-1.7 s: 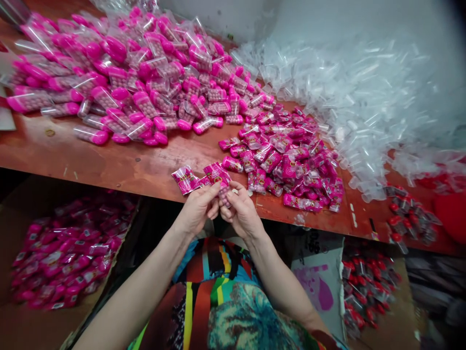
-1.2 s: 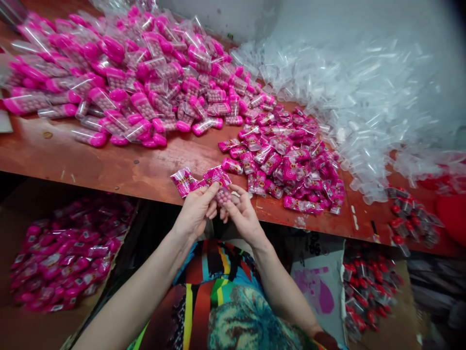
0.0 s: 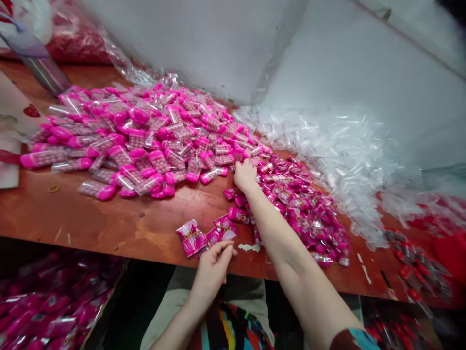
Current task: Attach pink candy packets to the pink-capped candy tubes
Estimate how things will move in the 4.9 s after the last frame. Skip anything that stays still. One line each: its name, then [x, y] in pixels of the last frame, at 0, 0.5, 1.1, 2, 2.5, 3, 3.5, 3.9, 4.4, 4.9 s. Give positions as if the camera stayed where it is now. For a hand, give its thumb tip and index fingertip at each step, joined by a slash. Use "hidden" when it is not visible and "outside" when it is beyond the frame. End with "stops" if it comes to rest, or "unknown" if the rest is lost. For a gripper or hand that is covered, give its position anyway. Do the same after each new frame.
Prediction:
pink-capped candy tube: hidden [243, 186] [258, 254] [256, 249] [258, 249] [255, 256] [255, 255] [257, 253] [253, 274] [248, 275]
pink printed candy packet: [225, 227] [225, 227] [229, 225] [236, 242] [240, 251] [238, 256] [237, 257] [239, 258] [241, 255] [242, 253]
left hand: [231, 244]/[233, 242] [235, 263]/[239, 259] [232, 252]/[234, 236] [223, 265]/[230, 252] [234, 276]/[245, 266] [241, 268]/[236, 268] [245, 261]/[236, 271] [245, 262]/[238, 272] [243, 253]/[237, 271] [247, 258]/[243, 275]
right hand: [240, 167]/[238, 165] [243, 193]/[238, 175] [256, 261]/[254, 249] [247, 253]/[250, 245] [249, 255]/[250, 249] [245, 266]/[246, 253] [243, 261]/[248, 251] [248, 254]/[252, 248] [255, 272]/[254, 259] [253, 271]/[246, 251]

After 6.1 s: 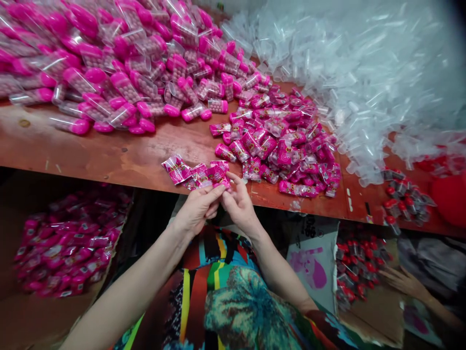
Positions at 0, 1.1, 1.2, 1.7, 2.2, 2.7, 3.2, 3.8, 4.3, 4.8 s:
pink-capped candy tube: [224, 187] [223, 198] [225, 196] [222, 189] [222, 183] [260, 137] hidden hidden hidden hidden
pink printed candy packet: [218, 177] [214, 180] [218, 180] [219, 174] [221, 179] [260, 137] hidden hidden hidden hidden
pink printed candy packet: hidden hidden hidden hidden hidden [218, 170] [215, 168] [204, 173] [196, 159] [147, 138]
left hand: [228, 186]/[225, 197] [213, 172]/[209, 184] [217, 176]/[213, 190] [223, 180]/[221, 193] [227, 184]/[220, 197] [216, 184]/[218, 189] [201, 182]/[201, 184] [207, 183]/[202, 196] [200, 162]/[197, 175] [152, 141]/[150, 152]
right hand: [224, 193]/[225, 175] [225, 196]/[224, 185] [227, 195]/[227, 182] [224, 196]/[227, 181] [225, 192]/[225, 181] [244, 155]/[253, 141] [207, 182]/[209, 171] [211, 185]/[213, 167] [204, 165]/[202, 157] [184, 127]/[177, 124]

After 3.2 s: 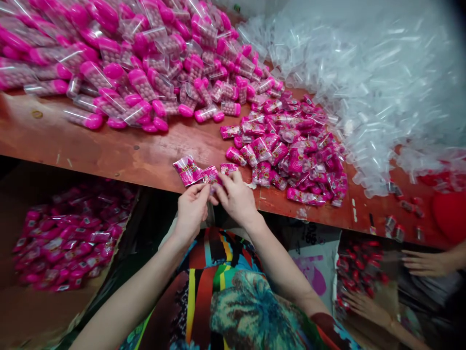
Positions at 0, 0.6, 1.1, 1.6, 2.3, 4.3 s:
pink-capped candy tube: [207, 114] [207, 114] [207, 114] [207, 114] [220, 157] [254, 186]
pink printed candy packet: [228, 172] [220, 178] [214, 163] [169, 140] [178, 148] [255, 167]
left hand: [214, 185]/[213, 187] [221, 187]/[215, 200] [217, 166]/[212, 179] [172, 142]/[168, 153] [179, 151]/[172, 161] [250, 169]/[253, 169]
right hand: [218, 185]/[220, 173] [224, 188]/[226, 170] [219, 169]/[217, 160] [200, 129]/[192, 125] [217, 158]/[214, 162] [234, 194]/[234, 188]

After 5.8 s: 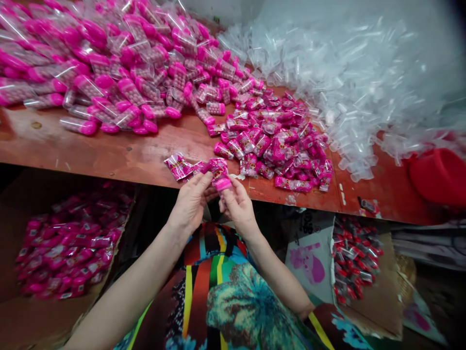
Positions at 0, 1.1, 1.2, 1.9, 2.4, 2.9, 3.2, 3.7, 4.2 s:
pink-capped candy tube: [224, 189] [226, 191] [228, 189] [224, 190] [221, 183] [218, 185] [216, 180] [215, 183] [255, 142]
pink printed candy packet: [216, 169] [221, 182] [225, 183] [219, 177] [219, 181] [216, 183] [216, 180] [215, 183] [255, 142]
left hand: [214, 174]/[217, 176] [234, 189]/[233, 190] [238, 194]/[234, 192] [226, 185]/[224, 189] [226, 186]/[221, 203] [221, 181]/[223, 194] [224, 185]/[223, 199] [214, 181]/[212, 174] [204, 182]/[206, 179]
right hand: [225, 191]/[226, 176] [237, 183]/[226, 179] [242, 181]/[227, 181] [219, 201]/[226, 181] [223, 191]/[223, 184] [223, 194]/[222, 181] [225, 195]/[223, 182] [222, 191]/[220, 183] [245, 148]/[256, 130]

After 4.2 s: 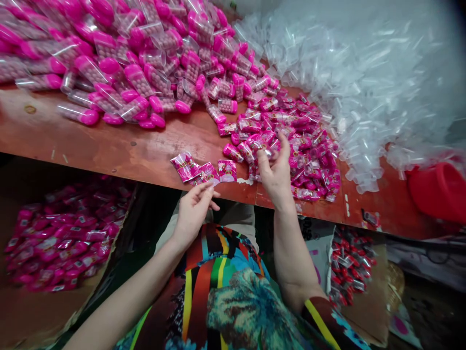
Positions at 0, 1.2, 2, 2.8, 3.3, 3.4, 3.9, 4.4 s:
pink-capped candy tube: [216, 114] [216, 114] [216, 114] [216, 114] [210, 109] [212, 115] [213, 142] [228, 174]
pink printed candy packet: [226, 170] [214, 164] [206, 173] [208, 163] [169, 132] [165, 132] [186, 137] [223, 176]
left hand: [214, 187]/[214, 183] [220, 176]/[211, 190] [208, 173]/[205, 186] [216, 167]/[204, 182] [178, 142]/[170, 155] [172, 139]/[165, 154] [187, 143]/[190, 149] [223, 190]/[222, 188]
right hand: [260, 155]/[272, 136] [223, 169]/[223, 161] [225, 171]/[231, 159] [219, 167]/[216, 158] [214, 117]/[210, 116] [213, 113]/[217, 107] [201, 157]/[202, 123] [230, 167]/[224, 164]

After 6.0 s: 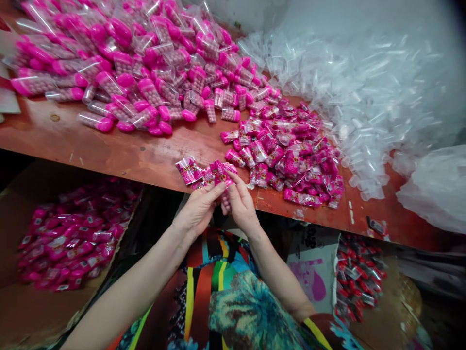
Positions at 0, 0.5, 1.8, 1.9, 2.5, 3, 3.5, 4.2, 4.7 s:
pink-capped candy tube: [226, 195] [223, 179] [258, 149] hidden hidden hidden hidden hidden hidden
pink printed candy packet: [221, 175] [215, 165] [259, 149] hidden hidden hidden hidden hidden hidden
pink-capped candy tube: [231, 115] [231, 115] [231, 115] [231, 115] [231, 115] [231, 115] [231, 115] [220, 140] [232, 167]
pink printed candy packet: hidden hidden [226, 174] [226, 174] [224, 172] [222, 174] [190, 144] [184, 139] [208, 164]
left hand: [229, 185]/[230, 191] [226, 175]/[223, 176] [223, 185]/[229, 190] [220, 185]/[225, 190] [225, 178]/[220, 190] [228, 178]/[218, 190] [195, 147]/[188, 161] [186, 143]/[187, 149] [205, 168]/[208, 168]
right hand: [230, 186]/[225, 173] [219, 192]/[224, 171] [250, 165]/[259, 147] [243, 169]/[244, 155] [228, 182]/[225, 180] [232, 175]/[229, 173] [222, 124]/[216, 123] [210, 153]/[204, 135] [228, 167]/[231, 156]

